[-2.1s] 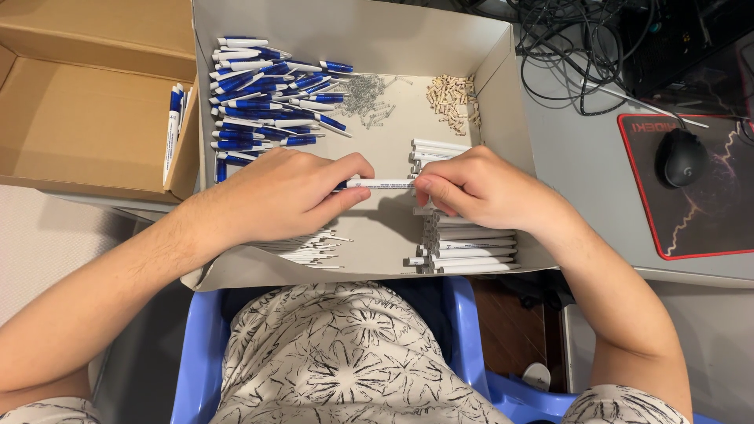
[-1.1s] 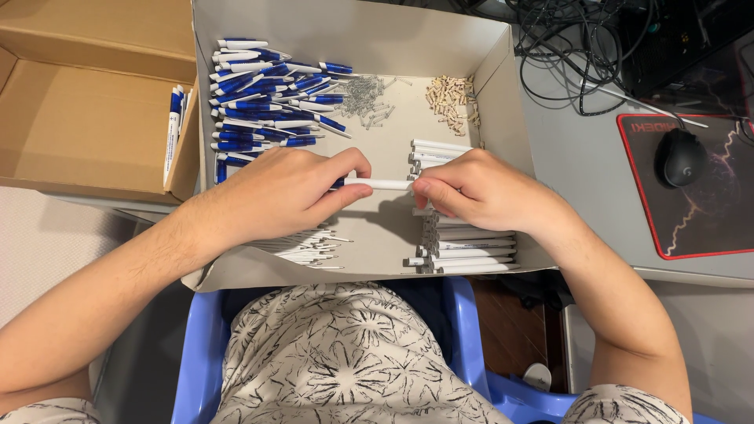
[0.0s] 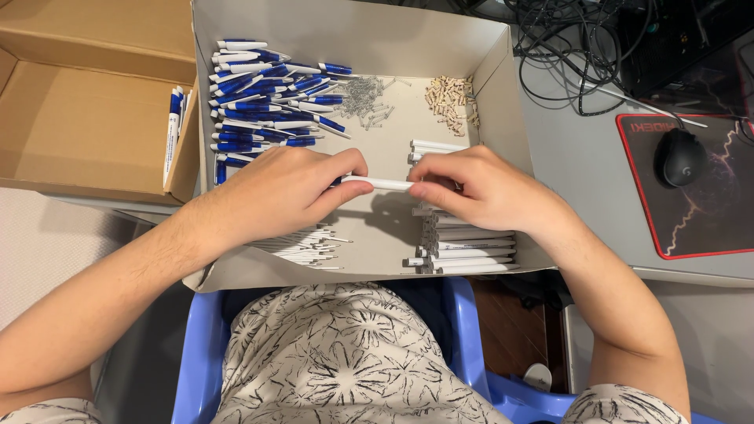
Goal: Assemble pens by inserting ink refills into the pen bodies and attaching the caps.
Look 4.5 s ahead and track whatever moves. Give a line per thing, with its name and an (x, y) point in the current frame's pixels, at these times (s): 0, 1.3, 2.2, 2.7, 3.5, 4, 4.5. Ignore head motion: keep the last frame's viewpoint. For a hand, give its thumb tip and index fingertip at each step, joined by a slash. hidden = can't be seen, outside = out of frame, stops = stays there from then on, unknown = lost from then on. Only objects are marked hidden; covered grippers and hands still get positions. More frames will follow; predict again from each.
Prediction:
white pen with blue cap: (377, 183) (376, 181) (378, 179) (378, 180) (341, 160) (62, 40) (115, 107)
left hand: (362, 184)/(358, 185) (365, 188)/(367, 178) (362, 186)/(363, 178) (364, 189)/(368, 180) (329, 169)/(339, 153) (41, 64)/(43, 85) (125, 91)/(78, 39)
right hand: (415, 185)/(414, 195) (417, 181)/(420, 208) (414, 186)/(410, 188) (421, 176)/(424, 205) (411, 204)/(415, 205) (416, 193)/(417, 206) (419, 193)/(422, 206)

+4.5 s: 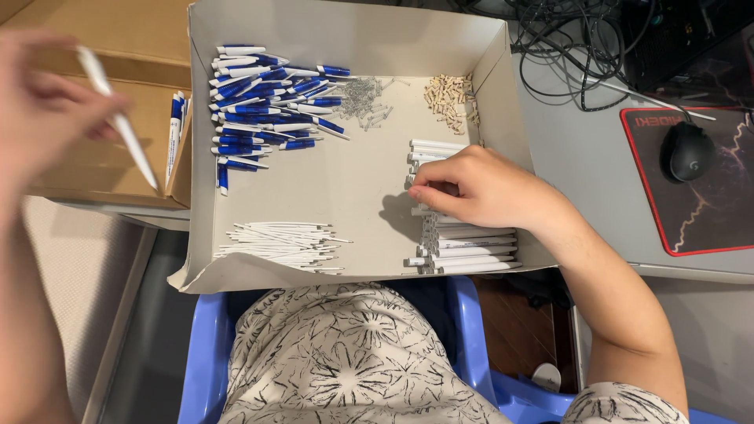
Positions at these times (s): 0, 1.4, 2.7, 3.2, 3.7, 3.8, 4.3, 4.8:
white pen with blue cap: (115, 113) (154, 147) stops
thin white ink refill: hidden hidden (330, 165) (336, 161) (337, 168) (338, 169) (342, 172) (340, 176)
small metal spring: hidden hidden hidden (379, 133) (375, 145) (375, 149) (375, 162) (362, 169)
left hand: (125, 97)/(78, 47) (261, 221)/(257, 225) (296, 177)/(298, 183) (302, 178)/(307, 179) (303, 181)/(308, 184) (303, 182)/(309, 185) stops
right hand: (416, 192)/(420, 205) (379, 117)/(377, 123) (377, 89)/(376, 99) (385, 137)/(384, 140) (380, 146)/(377, 148) (377, 151)/(375, 151) (375, 174)/(373, 169) (379, 159)/(381, 172)

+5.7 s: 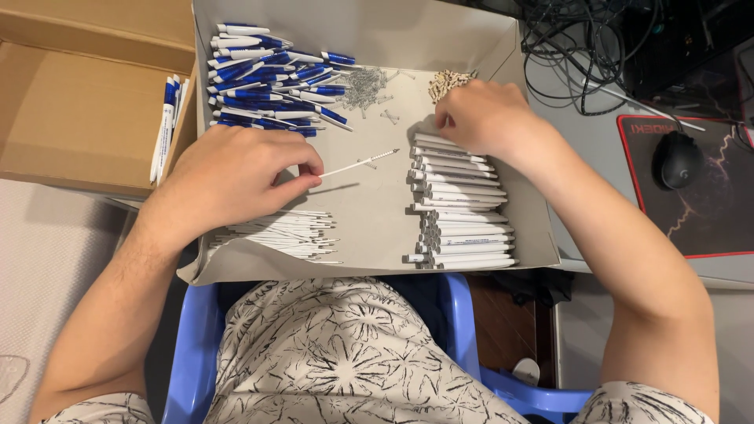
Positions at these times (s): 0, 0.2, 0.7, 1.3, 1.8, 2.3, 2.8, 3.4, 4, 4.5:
white pen barrel: (441, 139) (438, 138) (436, 118) (436, 143) (435, 145) (416, 161) (399, 167) (390, 187) stops
blue and white pen cap: hidden hidden hidden hidden hidden hidden hidden (297, 136) (300, 148) (337, 168)
left hand: (312, 174)/(310, 177) (311, 171)/(310, 177) (311, 173)/(308, 178) (309, 171)/(307, 178) (308, 171)/(307, 177) (317, 161)/(318, 159) (302, 124)/(295, 116) (294, 145)/(291, 134) (297, 154)/(298, 140) (347, 183)/(352, 168)
right hand: (443, 128)/(441, 134) (457, 131)/(444, 147) (449, 125)/(452, 129) (446, 154)/(440, 145) (444, 156)/(441, 150) (422, 167)/(418, 163) (404, 177)/(403, 170) (400, 193)/(383, 185) (401, 192)/(393, 195) (397, 198)/(398, 201)

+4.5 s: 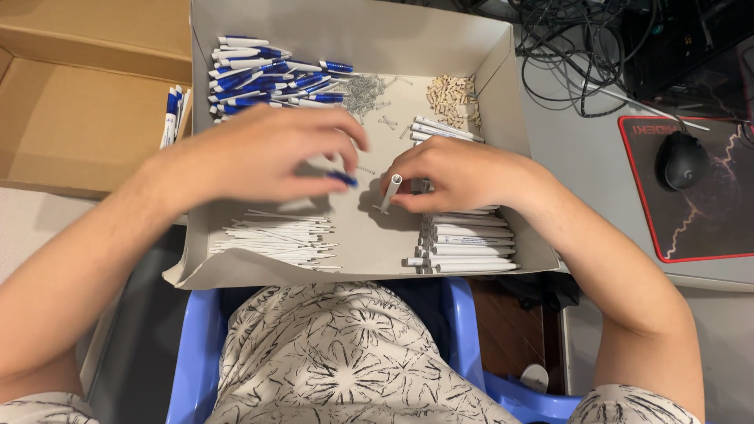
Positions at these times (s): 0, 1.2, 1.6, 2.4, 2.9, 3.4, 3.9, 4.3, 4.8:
blue and white pen cap: (332, 173) (347, 210) (347, 209) (347, 208) (348, 208) (350, 206) (353, 203) stops
small beige pen clicker piece: hidden hidden hidden (416, 141) (402, 164) (401, 170) (398, 176) hidden hidden
left hand: (342, 188)/(347, 174) (352, 216)/(344, 204) (353, 218)/(343, 205) (351, 216)/(348, 201) (353, 215)/(347, 199) (354, 211)/(351, 200) (358, 208)/(363, 202) stops
right hand: (392, 202)/(393, 205) (465, 100)/(458, 115) (455, 111)/(453, 118) (419, 140)/(418, 150) (406, 167)/(407, 170) (403, 176)/(399, 175) (400, 181)/(403, 178) (404, 179)/(401, 177) (406, 178)/(399, 177)

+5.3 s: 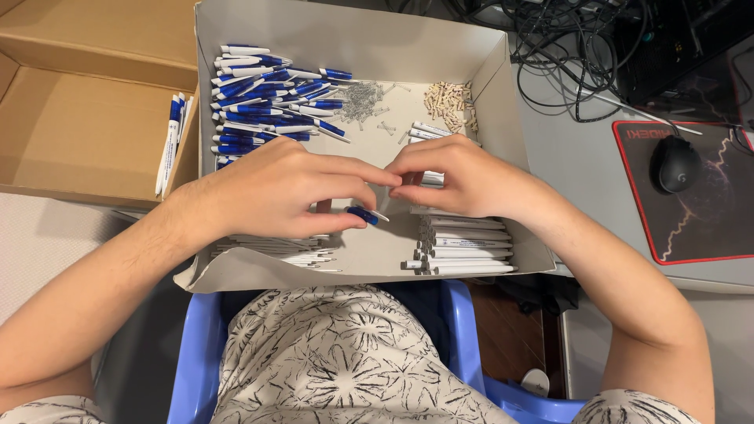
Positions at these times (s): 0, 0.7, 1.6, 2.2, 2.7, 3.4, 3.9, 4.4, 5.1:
white pen barrel: (389, 197) (388, 200) (384, 206) (385, 204) (414, 182) (415, 179) (416, 181) (411, 184) (391, 182)
blue and white pen cap: (359, 213) (359, 178) (380, 185) (382, 189) (356, 172) (356, 181) (355, 182) (352, 184) (367, 183)
left hand: (360, 218)/(370, 211) (362, 188)/(368, 176) (362, 182)/(376, 173) (346, 175)/(383, 175) (364, 178)/(361, 161) (365, 192)/(364, 167) (364, 189)/(364, 169) (367, 193)/(367, 173) (382, 197)/(378, 179)
right hand: (393, 195)/(387, 192) (395, 200)/(384, 196) (388, 210)/(388, 205) (389, 209)/(373, 198) (393, 191)/(391, 188) (390, 189)/(385, 185) (392, 189)/(385, 162) (396, 187)/(406, 178) (391, 184)/(414, 177)

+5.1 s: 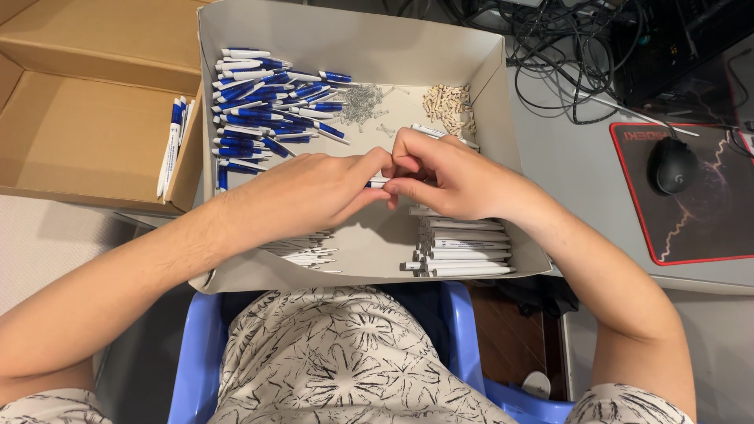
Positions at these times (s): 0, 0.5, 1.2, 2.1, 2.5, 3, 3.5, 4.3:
white pen barrel: (391, 183) (409, 163) (400, 179) (395, 182) (404, 181) (399, 183) (399, 186) (395, 188)
left hand: (382, 197)/(378, 180) (349, 166)/(358, 165) (359, 186)/(365, 181) (360, 193)/(364, 186) (354, 178)/(364, 182) (359, 188)/(366, 187) (355, 180)/(367, 190) (361, 191)/(370, 187)
right hand: (391, 185)/(413, 178) (439, 168)/(421, 169) (427, 173)/(435, 207) (432, 173)/(426, 192) (429, 186)/(421, 182) (428, 176)/(433, 210) (428, 188)/(417, 189) (426, 187)/(419, 196)

